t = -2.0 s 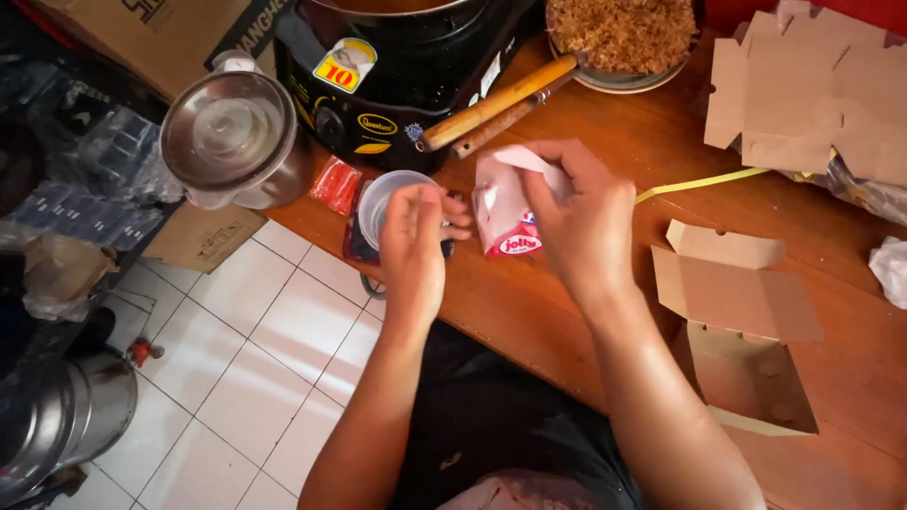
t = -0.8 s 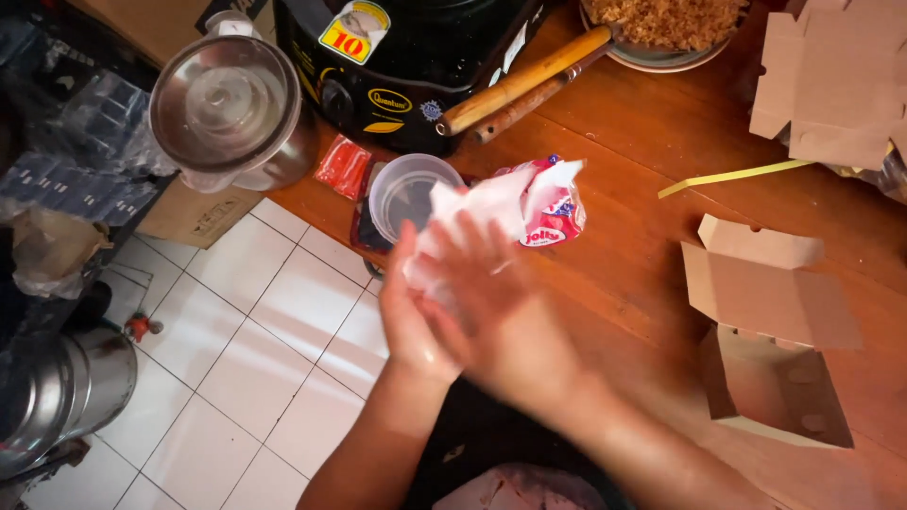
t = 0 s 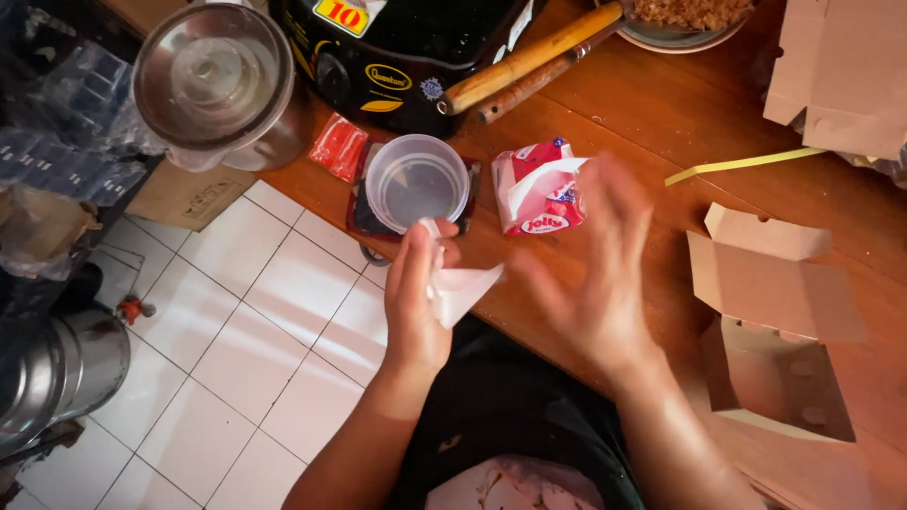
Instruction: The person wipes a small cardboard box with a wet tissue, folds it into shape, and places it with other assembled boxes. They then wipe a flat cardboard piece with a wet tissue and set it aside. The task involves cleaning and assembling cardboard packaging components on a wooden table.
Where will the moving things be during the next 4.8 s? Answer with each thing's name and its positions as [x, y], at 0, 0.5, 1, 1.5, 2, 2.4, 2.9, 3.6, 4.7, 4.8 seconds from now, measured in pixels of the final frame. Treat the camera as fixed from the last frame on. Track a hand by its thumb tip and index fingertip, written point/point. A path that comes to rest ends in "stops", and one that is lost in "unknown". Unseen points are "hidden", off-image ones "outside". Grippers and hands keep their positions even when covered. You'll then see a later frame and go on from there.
white tissue: [456, 288] [450, 254] [467, 287] [497, 279] [501, 271] [497, 306] [482, 251] [510, 259] [511, 277] [511, 277]
white tissue: [546, 178] [572, 192] [524, 267] hidden hidden hidden hidden hidden hidden hidden
white tissue: hidden hidden [557, 176] [557, 176] [557, 176] [557, 176] [557, 176] [630, 196] [589, 180] [604, 162]
left hand: [412, 231]/[451, 231] [429, 259]/[429, 223] [389, 255]/[468, 196] [454, 262]/[502, 242] [498, 272]/[508, 241] [494, 301]/[500, 295] [494, 287]/[507, 248] [540, 264]/[531, 248] [622, 189]/[611, 117] [602, 241]/[580, 138]
right hand: [515, 254]/[588, 173] [634, 182]/[636, 164] [475, 315]/[464, 279] [514, 274]/[518, 258] [522, 300]/[508, 278] [512, 303]/[496, 256] [505, 262]/[511, 267] [723, 186]/[734, 168] [611, 181]/[640, 166] [632, 157]/[658, 154]

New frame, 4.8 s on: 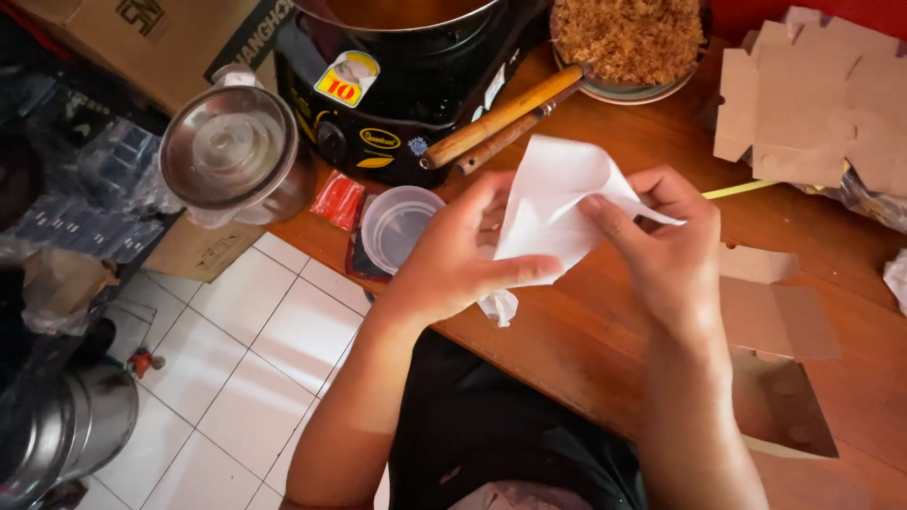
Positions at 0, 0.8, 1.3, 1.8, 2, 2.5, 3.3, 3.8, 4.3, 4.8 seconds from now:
white tissue: [561, 205] [507, 281] [496, 259] [490, 266] [488, 263] [465, 304] [460, 292] [442, 294] [443, 319] [406, 234]
left hand: [557, 273]/[537, 188] [447, 258]/[481, 271] [456, 276]/[427, 260] [439, 282]/[448, 260] [456, 294]/[446, 250] [440, 311]/[428, 304] [448, 309]/[443, 284] [429, 307]/[415, 293] [415, 322]/[425, 308] [353, 283]/[355, 278]
right hand: [588, 200]/[610, 196] [537, 259]/[523, 206] [540, 250]/[560, 193] [513, 253]/[531, 188] [499, 262]/[532, 174] [483, 288]/[484, 268] [461, 314]/[472, 271] [440, 310]/[443, 265] [458, 316]/[436, 283] [398, 243]/[388, 228]

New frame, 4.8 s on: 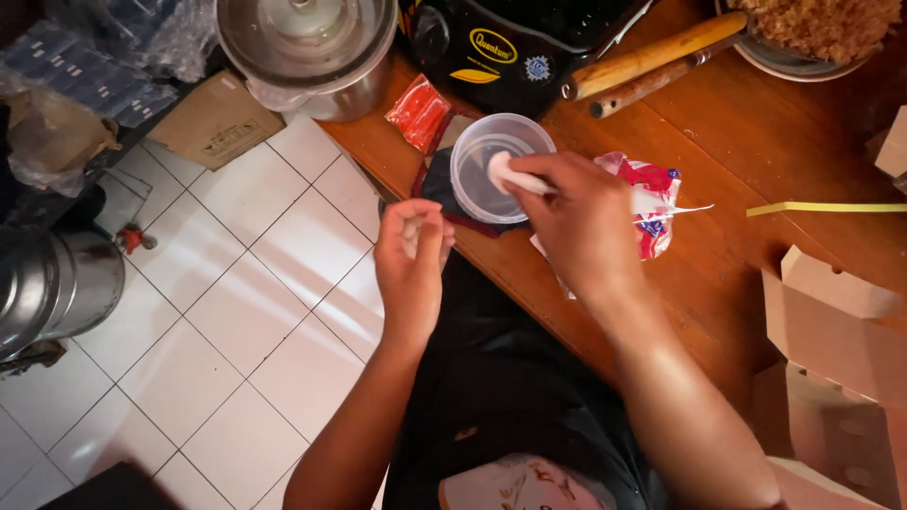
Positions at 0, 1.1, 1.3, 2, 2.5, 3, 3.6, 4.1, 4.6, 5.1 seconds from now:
white tissue: [516, 174] [623, 277] [706, 350] outside [849, 346] [845, 312] [832, 276] [897, 287] [840, 316] [903, 370]
small brown cardboard box with open lid: [839, 375] [839, 375] [839, 375] [839, 375] [833, 373] [850, 359] [867, 354] [853, 352] [847, 359] [822, 364]
left hand: [436, 217]/[438, 211] [608, 280]/[601, 264] [695, 351]/[694, 318] [792, 362]/[777, 335] [783, 332]/[786, 288] [775, 319]/[817, 305] [803, 315]/[811, 262] [807, 315]/[829, 270] [801, 319]/[813, 288] [819, 329]/[799, 292]
right hand: [504, 182]/[502, 162] [612, 276]/[633, 254] [709, 345]/[729, 330] outside [840, 354]/[850, 350] [838, 326]/[837, 332] [830, 287]/[822, 287] [834, 309]/[816, 314] [847, 328]/[827, 335] outside

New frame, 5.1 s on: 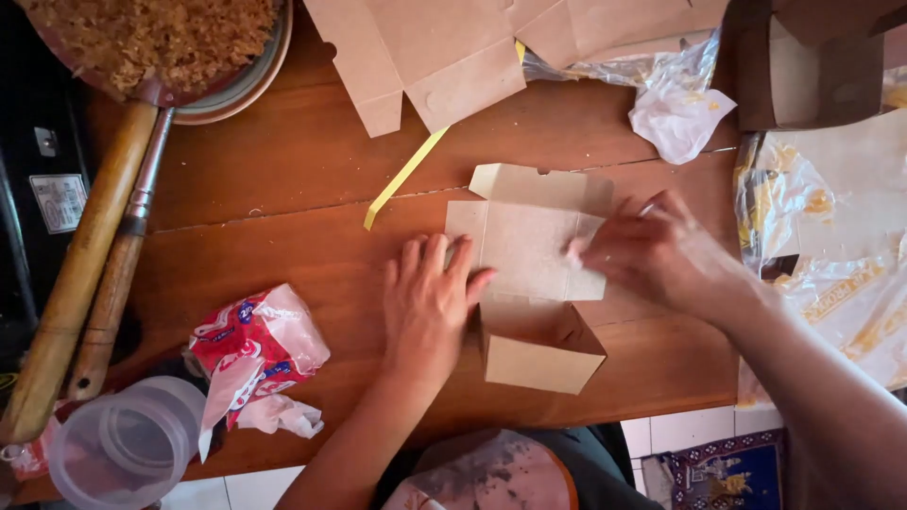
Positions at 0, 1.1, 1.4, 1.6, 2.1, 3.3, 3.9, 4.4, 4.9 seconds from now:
white tissue: [575, 252] [501, 177] [478, 169] [494, 168] [587, 186] [568, 309] [507, 301] [498, 296] [474, 311]
small brown cardboard box with open lid: [533, 283] [533, 278] [533, 279] [534, 278] [533, 280] [523, 344] [489, 270] [484, 250] [494, 250]
left hand: [496, 273]/[466, 242] [494, 272]/[468, 241] [493, 272]/[466, 240] [493, 273]/[467, 242] [475, 272]/[455, 239] [486, 361]/[445, 346] [482, 344]/[469, 349] [487, 335]/[465, 315] [482, 328]/[470, 300]
right hand: [590, 266]/[584, 266] [504, 193]/[509, 197] [479, 191]/[489, 184] [489, 185]/[501, 185] [607, 193]/[587, 190] [607, 313]/[559, 320] [505, 330]/[502, 323] [504, 317]/[509, 314] [490, 322]/[488, 321]

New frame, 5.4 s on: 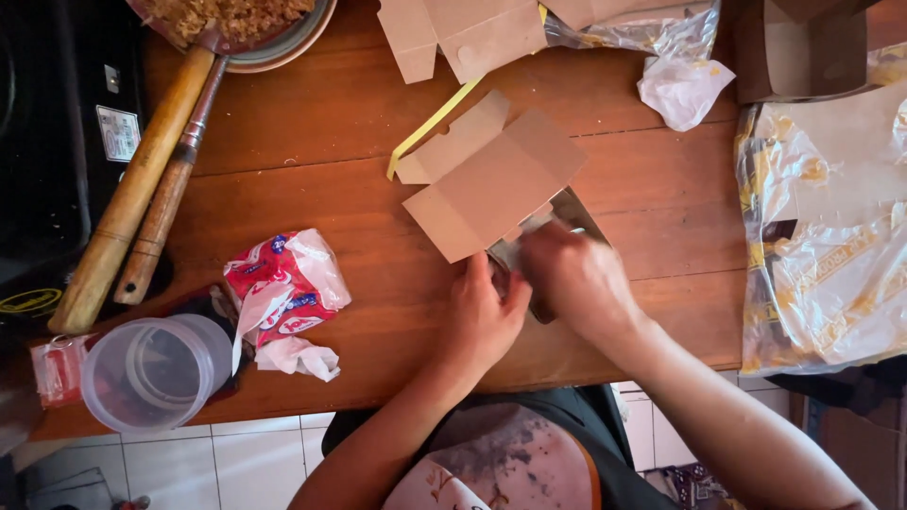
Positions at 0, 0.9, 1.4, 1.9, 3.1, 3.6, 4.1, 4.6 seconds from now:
white tissue: hidden hidden hidden [550, 267] [633, 339] [662, 339] [623, 322] [611, 317]
small brown cardboard box with open lid: [507, 213] [519, 219] [517, 217] [533, 217] [664, 235] [713, 257] [665, 249] [666, 258]
left hand: [519, 271]/[502, 258] [523, 273]/[506, 265] [522, 272]/[502, 250] [548, 295]/[501, 260] [604, 287]/[595, 259] [644, 280]/[642, 248] [597, 278]/[591, 249] [594, 271]/[580, 256]
right hand: [537, 277]/[542, 270] [542, 294]/[548, 303] [590, 275]/[587, 275] [556, 282]/[568, 294] [627, 345]/[635, 342] [674, 361]/[651, 346] [617, 337]/[628, 360] [617, 337]/[620, 347]

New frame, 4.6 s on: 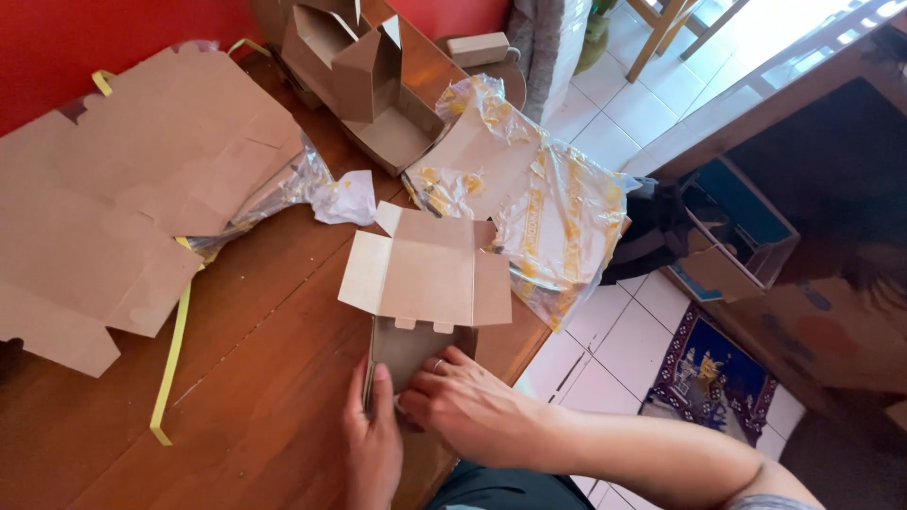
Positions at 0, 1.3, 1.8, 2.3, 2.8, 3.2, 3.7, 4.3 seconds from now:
white tissue: [400, 407] [421, 469] [433, 308] [415, 329] [366, 428] [362, 440] [373, 464] [468, 340]
small brown cardboard box with open lid: [425, 315] [410, 312] [375, 328] [357, 347] [353, 349] [370, 358] [366, 366] [376, 360]
left hand: [380, 370]/[377, 357] [376, 377]/[355, 360] [359, 402]/[327, 381] [343, 411]/[297, 386] [309, 429]/[282, 385] [301, 427]/[287, 377] [309, 439]/[307, 393] [344, 438]/[330, 422]
right hand: [415, 417]/[424, 422] [414, 473]/[424, 474] [456, 292]/[442, 306] [426, 333]/[411, 327] [380, 427]/[374, 432] [385, 452]/[370, 441] [386, 469]/[376, 464] [469, 346]/[450, 341]

